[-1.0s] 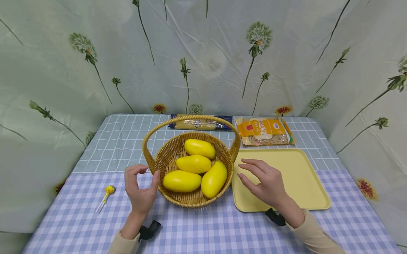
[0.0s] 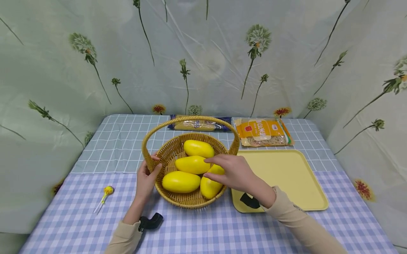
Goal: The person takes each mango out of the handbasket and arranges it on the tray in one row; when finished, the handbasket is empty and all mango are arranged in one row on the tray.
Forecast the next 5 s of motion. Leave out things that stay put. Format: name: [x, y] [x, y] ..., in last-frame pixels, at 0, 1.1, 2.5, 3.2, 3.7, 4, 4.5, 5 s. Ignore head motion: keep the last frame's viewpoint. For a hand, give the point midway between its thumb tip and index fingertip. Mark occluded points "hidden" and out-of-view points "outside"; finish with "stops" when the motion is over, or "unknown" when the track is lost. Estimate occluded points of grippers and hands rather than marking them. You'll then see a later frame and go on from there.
yellow mango: [193, 165] [190, 165] [189, 165] [188, 160] [189, 155] [193, 154] [202, 161] [216, 165]
right hand: [203, 170] [186, 164] [183, 164] [183, 159] [185, 154] [190, 154] [201, 162] [217, 168]

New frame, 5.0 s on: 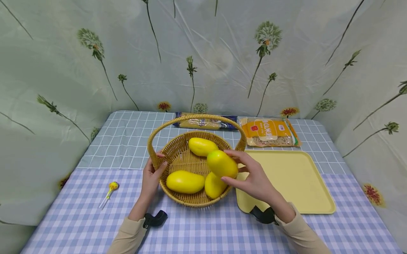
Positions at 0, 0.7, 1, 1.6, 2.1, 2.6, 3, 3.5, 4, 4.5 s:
yellow mango: [222, 164] [246, 166] [252, 166] [255, 167] [252, 172] stops
right hand: [223, 167] [249, 169] [256, 168] [258, 167] [254, 171] [252, 174] [252, 173] [254, 173] [256, 173] [260, 174]

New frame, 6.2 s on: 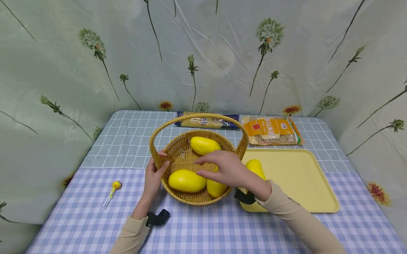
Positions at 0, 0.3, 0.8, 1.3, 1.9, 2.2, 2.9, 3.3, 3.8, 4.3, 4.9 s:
yellow mango: [187, 181] [187, 181] [187, 181] [187, 181] [187, 179] [187, 177] [189, 173] [190, 167] [193, 161] [199, 159] [213, 162]
right hand: [194, 170] [186, 175] [182, 179] [180, 179] [179, 179] [180, 178] [181, 174] [182, 167] [187, 159] [194, 156] [210, 161]

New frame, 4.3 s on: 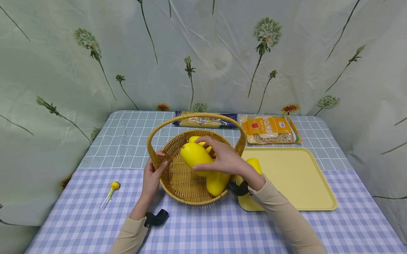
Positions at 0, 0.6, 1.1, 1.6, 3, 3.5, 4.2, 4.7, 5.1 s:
yellow mango: [198, 159] [211, 162] [233, 165] [259, 161] [275, 169] [274, 173] stops
right hand: [192, 155] [209, 161] [232, 163] [261, 158] [274, 161] [272, 165] [273, 167] [278, 166] [273, 164]

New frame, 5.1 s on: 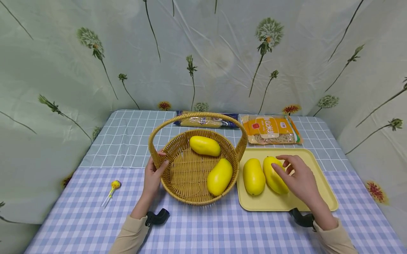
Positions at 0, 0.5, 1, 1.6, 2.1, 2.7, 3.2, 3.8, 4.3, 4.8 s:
yellow mango: [220, 177] [220, 177] [220, 177] [220, 179] [218, 179] [216, 182] [214, 183] [213, 184] [210, 180] [210, 178]
right hand: [274, 164] [242, 176] [217, 175] [211, 177] [210, 178] [208, 181] [205, 182] [203, 183] [201, 180] [200, 179]

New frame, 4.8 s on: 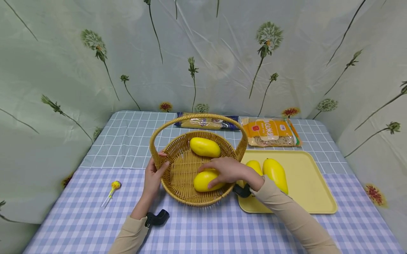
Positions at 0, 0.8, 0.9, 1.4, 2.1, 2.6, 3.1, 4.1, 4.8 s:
yellow mango: [210, 179] [208, 177] [208, 176] [203, 171] [210, 172] [235, 171] [269, 166] [299, 164] [294, 170]
right hand: [201, 180] [199, 178] [198, 177] [196, 168] [207, 170] [236, 169] [275, 160] [305, 155] [297, 160]

